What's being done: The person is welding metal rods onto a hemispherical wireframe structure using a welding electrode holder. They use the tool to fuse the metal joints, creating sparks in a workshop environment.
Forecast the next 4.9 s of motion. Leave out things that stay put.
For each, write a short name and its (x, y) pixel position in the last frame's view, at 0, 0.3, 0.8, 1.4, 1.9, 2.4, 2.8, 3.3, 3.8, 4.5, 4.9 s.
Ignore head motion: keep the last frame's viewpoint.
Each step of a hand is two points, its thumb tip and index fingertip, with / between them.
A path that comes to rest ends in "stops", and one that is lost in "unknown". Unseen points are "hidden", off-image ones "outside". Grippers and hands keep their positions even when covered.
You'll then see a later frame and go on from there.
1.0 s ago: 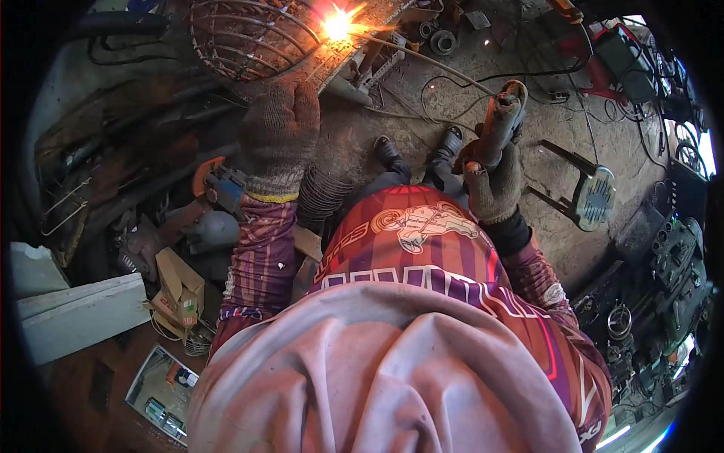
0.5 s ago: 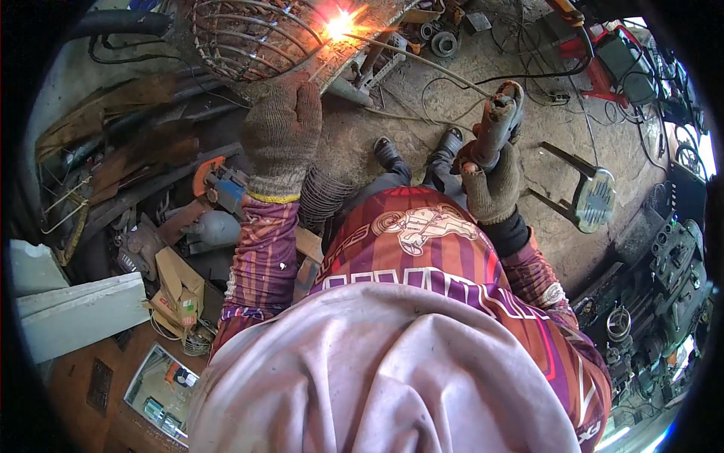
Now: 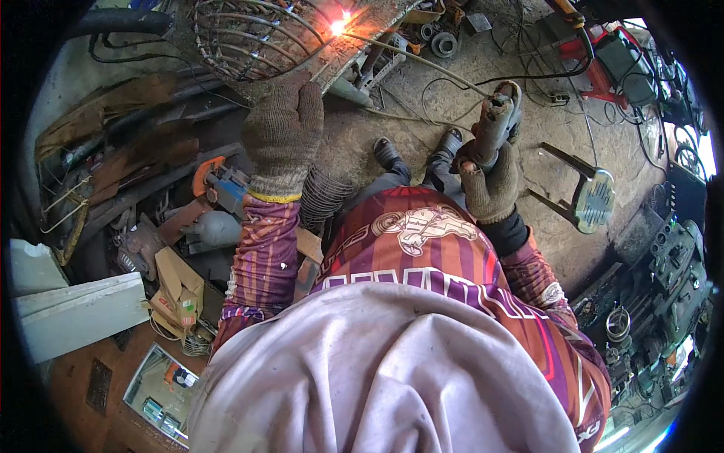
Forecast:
welding electrode holder with electrode: (494, 127) (494, 122) (502, 132) (499, 127) (529, 138) (535, 133) (558, 140) (569, 140) (539, 107) (529, 129) (515, 145)
left hand: (302, 96)/(291, 84) (300, 103)/(293, 94) (313, 90)/(305, 89) (315, 85)/(308, 81) (311, 91)/(307, 82) (314, 83)/(308, 82) (316, 82)/(309, 77) (316, 79)/(308, 74) (303, 85)/(293, 77) (318, 68)/(307, 58) (320, 66)/(309, 55)
right hand: (457, 163)/(475, 128) (465, 163)/(472, 137) (468, 169)/(483, 132) (464, 165)/(479, 129) (489, 172)/(499, 128) (498, 167)/(504, 129) (516, 175)/(525, 135) (534, 171)/(539, 133) (522, 149)/(516, 114) (499, 165)/(502, 129) (480, 182)/(491, 145)

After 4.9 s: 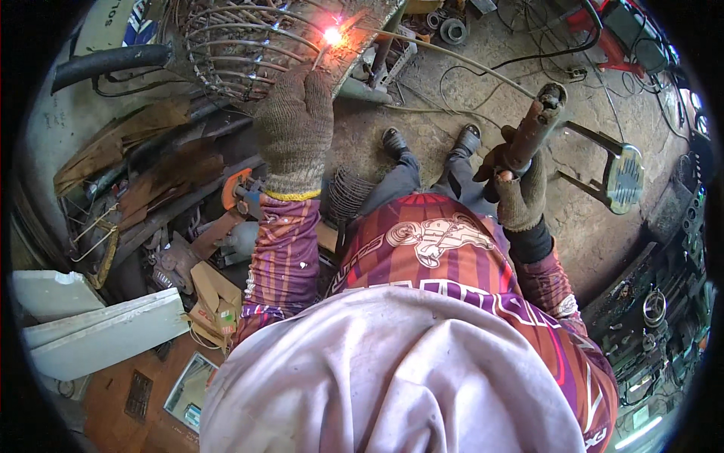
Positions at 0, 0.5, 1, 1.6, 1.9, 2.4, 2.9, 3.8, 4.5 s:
welding electrode holder with electrode: (533, 129) (514, 118) (508, 113) (504, 112) (501, 109) (507, 113) (504, 113) (539, 120) (578, 97)
left hand: (319, 74)/(308, 64) (312, 75)/(299, 67) (314, 74)/(301, 66) (316, 75)/(300, 68) (314, 78)/(302, 71) (312, 75)/(306, 70) (317, 73)/(302, 66) (310, 91)/(303, 85) (309, 94)/(291, 89)
right hand: (500, 173)/(509, 131) (487, 163)/(492, 138) (480, 159)/(485, 136) (477, 158)/(483, 132) (464, 162)/(480, 122) (482, 161)/(484, 117) (477, 158)/(482, 135) (509, 160)/(511, 116) (549, 144)/(545, 101)

